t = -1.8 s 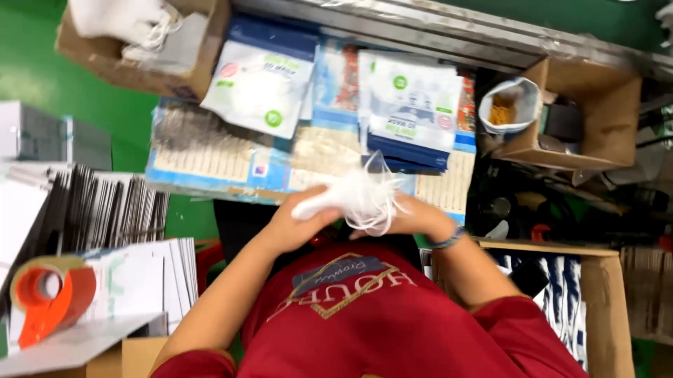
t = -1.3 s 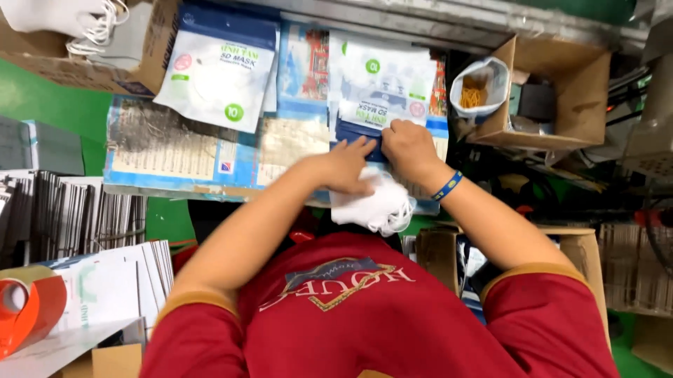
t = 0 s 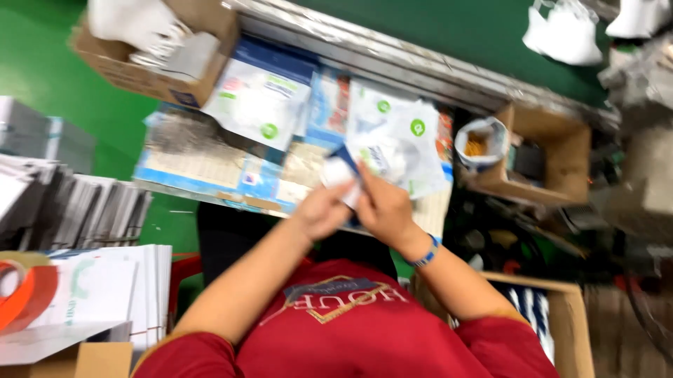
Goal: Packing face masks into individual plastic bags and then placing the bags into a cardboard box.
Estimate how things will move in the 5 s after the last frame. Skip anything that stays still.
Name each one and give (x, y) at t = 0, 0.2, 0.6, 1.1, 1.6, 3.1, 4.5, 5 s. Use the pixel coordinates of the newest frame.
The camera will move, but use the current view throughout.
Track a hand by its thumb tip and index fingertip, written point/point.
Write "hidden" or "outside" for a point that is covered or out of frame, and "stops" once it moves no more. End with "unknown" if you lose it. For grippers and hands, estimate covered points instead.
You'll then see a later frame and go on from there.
white and blue mask bag: (391, 155) (370, 213) (358, 244) (350, 219) (347, 216) (270, 55) stops
stack of white face masks: (563, 35) (563, 35) (563, 35) (563, 35) (563, 35) outside (343, 165) (360, 175)
left hand: (350, 183)/(360, 166) (358, 214)/(374, 205) (353, 251)/(351, 251) (338, 219)/(336, 184) (317, 207)/(308, 201) (369, 39)/outside (321, 178)/(314, 142) (321, 200)/(321, 170)
right hand: (363, 190)/(361, 157) (341, 258)/(323, 241) (352, 252)/(346, 226) (358, 208)/(352, 203) (385, 195)/(374, 190) outside (340, 167)/(332, 146) (338, 216)/(331, 188)

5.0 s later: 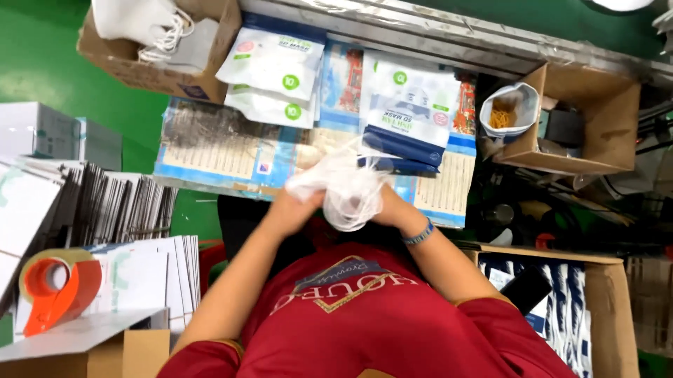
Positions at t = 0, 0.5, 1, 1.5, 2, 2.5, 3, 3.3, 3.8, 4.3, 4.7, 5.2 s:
stack of white face masks: (342, 189) (410, 196) (414, 186) (335, 159) hidden hidden hidden hidden hidden hidden hidden hidden
white and blue mask bag: (408, 113) (399, 104) (410, 84) (393, 99) (367, 213) (377, 196) (362, 208) (337, 75) (300, 58) hidden hidden hidden
bunch of filled mask bags: (271, 92) (271, 92) (271, 92) (271, 92) (271, 92) (271, 92) (271, 92) (271, 92) (283, 78) (300, 130) (313, 136) (302, 123)
left hand: (322, 201)/(321, 169) (391, 185)/(392, 141) (384, 166)/(382, 159) (346, 136)/(350, 130) (363, 230)/(375, 222) (356, 213)/(352, 193) (346, 220)/(332, 217) (281, 88)/(252, 52) (284, 84)/(265, 54) (267, 181)/(187, 87) (286, 173)/(236, 105) (293, 169)/(263, 125)
right hand: (342, 214)/(332, 186) (413, 142)/(420, 141) (420, 105)/(407, 98) (353, 160)/(354, 120) (361, 263)/(351, 206) (376, 209)/(373, 204) (387, 205)/(380, 204) (376, 43)/(381, 70) (285, 55)/(288, 57) (308, 155)/(301, 113) (316, 153)/(310, 112) (318, 167)/(312, 133)

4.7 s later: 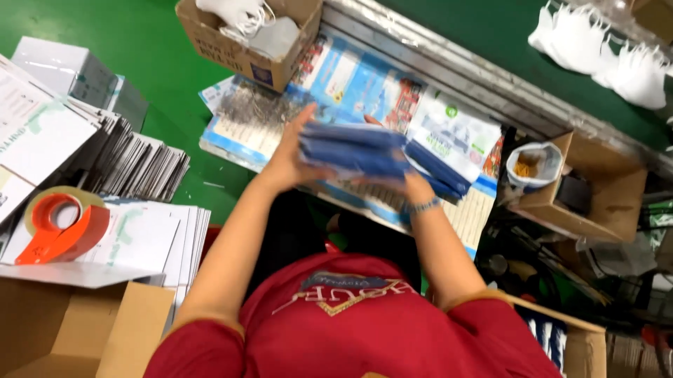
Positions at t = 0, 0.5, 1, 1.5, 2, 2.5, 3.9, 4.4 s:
bunch of filled mask bags: (352, 155) (350, 144) (260, 232) outside (66, 303) (53, 321) hidden hidden
stack of white face masks: (636, 76) (636, 76) (636, 76) (636, 76) (636, 76) (636, 76) (636, 76) outside
left hand: (330, 177)/(309, 107) (336, 176)/(322, 131) (247, 246)/(262, 208) outside (54, 306)/(50, 293) (90, 308)/(50, 299) (309, 156)/(307, 144) (316, 158)/(314, 148)
right hand: (360, 167)/(361, 132) (357, 180)/(359, 149) (292, 261)/(284, 189) (323, 260)/(295, 242) (341, 255)/(319, 237) (345, 252)/(326, 237) (499, 163)/(511, 140) (489, 23)/(509, 21)

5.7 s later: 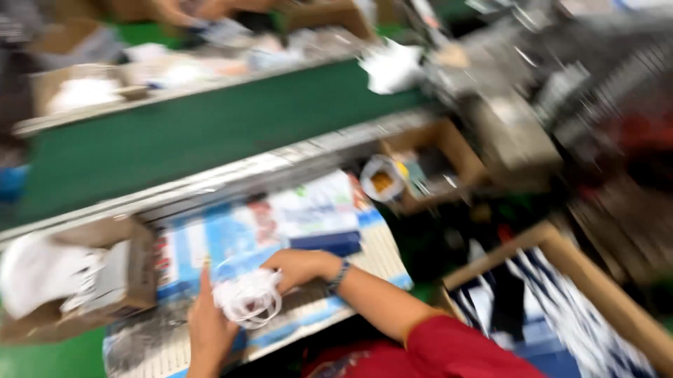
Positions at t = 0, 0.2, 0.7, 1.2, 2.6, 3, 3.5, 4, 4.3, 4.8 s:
stack of white face masks: (248, 296) (240, 335) (248, 360) (240, 350) (241, 340) (239, 341) (244, 340) (243, 339) (245, 311) (219, 343)
left hand: (249, 304)/(210, 268) (254, 337)/(242, 321) (254, 341)/(234, 322) (249, 337)/(225, 317) (250, 333)/(227, 312) (251, 331)/(226, 306) (247, 332)/(232, 315) (248, 327)/(231, 312) (216, 323)/(202, 300) (245, 336)/(222, 339)
right hand: (274, 300)/(259, 285) (264, 333)/(256, 306) (260, 336)/(250, 322) (256, 340)/(257, 324) (257, 331)/(245, 311) (256, 335)/(244, 302) (260, 330)/(248, 305) (259, 323)/(253, 308) (271, 332)/(266, 317) (339, 269)/(328, 262)

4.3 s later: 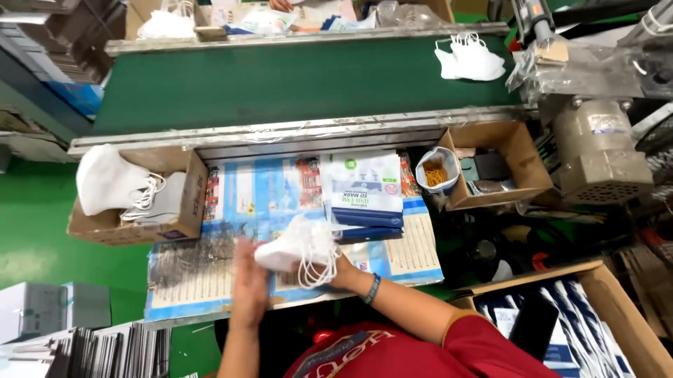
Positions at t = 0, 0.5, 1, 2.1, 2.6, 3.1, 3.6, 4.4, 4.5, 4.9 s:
stack of white face masks: (300, 252) (267, 271) (371, 279) (299, 265) (273, 266) hidden hidden hidden hidden hidden
white and blue mask bag: (364, 189) (364, 189) (364, 204) (334, 230) (300, 249) (357, 334) (337, 320) (344, 321) (342, 319) (303, 268)
left hand: (261, 260)/(252, 236) (285, 278)/(263, 275) (366, 264)/(359, 224) (304, 254)/(301, 242) (285, 263)/(290, 250) (345, 357)/(354, 344) (323, 321)/(308, 288) (318, 315)/(311, 311) (318, 316)/(306, 314) (263, 240)/(264, 238)
right hand: (309, 282)/(307, 268) (383, 244)/(374, 234) (374, 227)/(378, 224) (313, 262)/(303, 234) (295, 270)/(278, 252) (351, 348)/(321, 313) (334, 308)/(336, 306) (345, 292)/(340, 291) (353, 299)/(350, 302) (314, 226)/(309, 217)

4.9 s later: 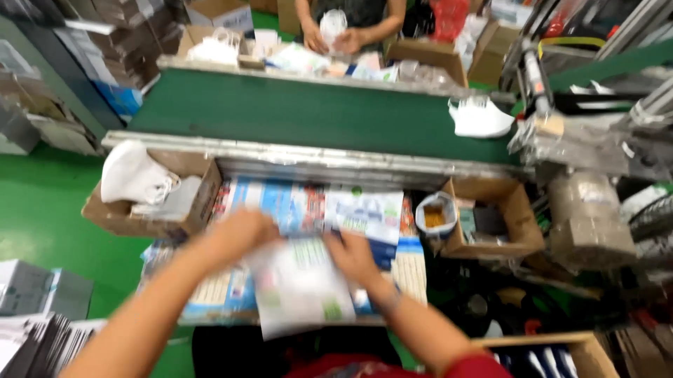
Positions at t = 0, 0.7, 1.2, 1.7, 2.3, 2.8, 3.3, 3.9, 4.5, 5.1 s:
white and blue mask bag: (303, 281) (253, 212) stops
stack of empty mask bags: (363, 224) (364, 228) (361, 232) (346, 228) stops
stack of white face masks: (481, 118) (481, 118) (481, 118) (481, 118) (481, 118) (388, 105) (330, 119) (329, 132) (290, 292) (301, 303)
left hand: (274, 242)/(274, 241) (300, 251)/(295, 228) (342, 249)/(325, 224) (306, 278)/(297, 252) (298, 274)/(297, 256) (298, 276)/(296, 262) (312, 140)/(299, 133) (327, 149)/(297, 105) (279, 305)/(269, 257) (289, 325)/(292, 309)
right hand: (325, 236)/(321, 227) (382, 249)/(395, 233) (382, 247)/(395, 233) (366, 244)/(382, 225) (386, 184)/(398, 161) (392, 118)/(406, 117) (340, 135)/(349, 132) (360, 121)/(360, 112) (293, 291)/(286, 274) (312, 330)/(300, 308)

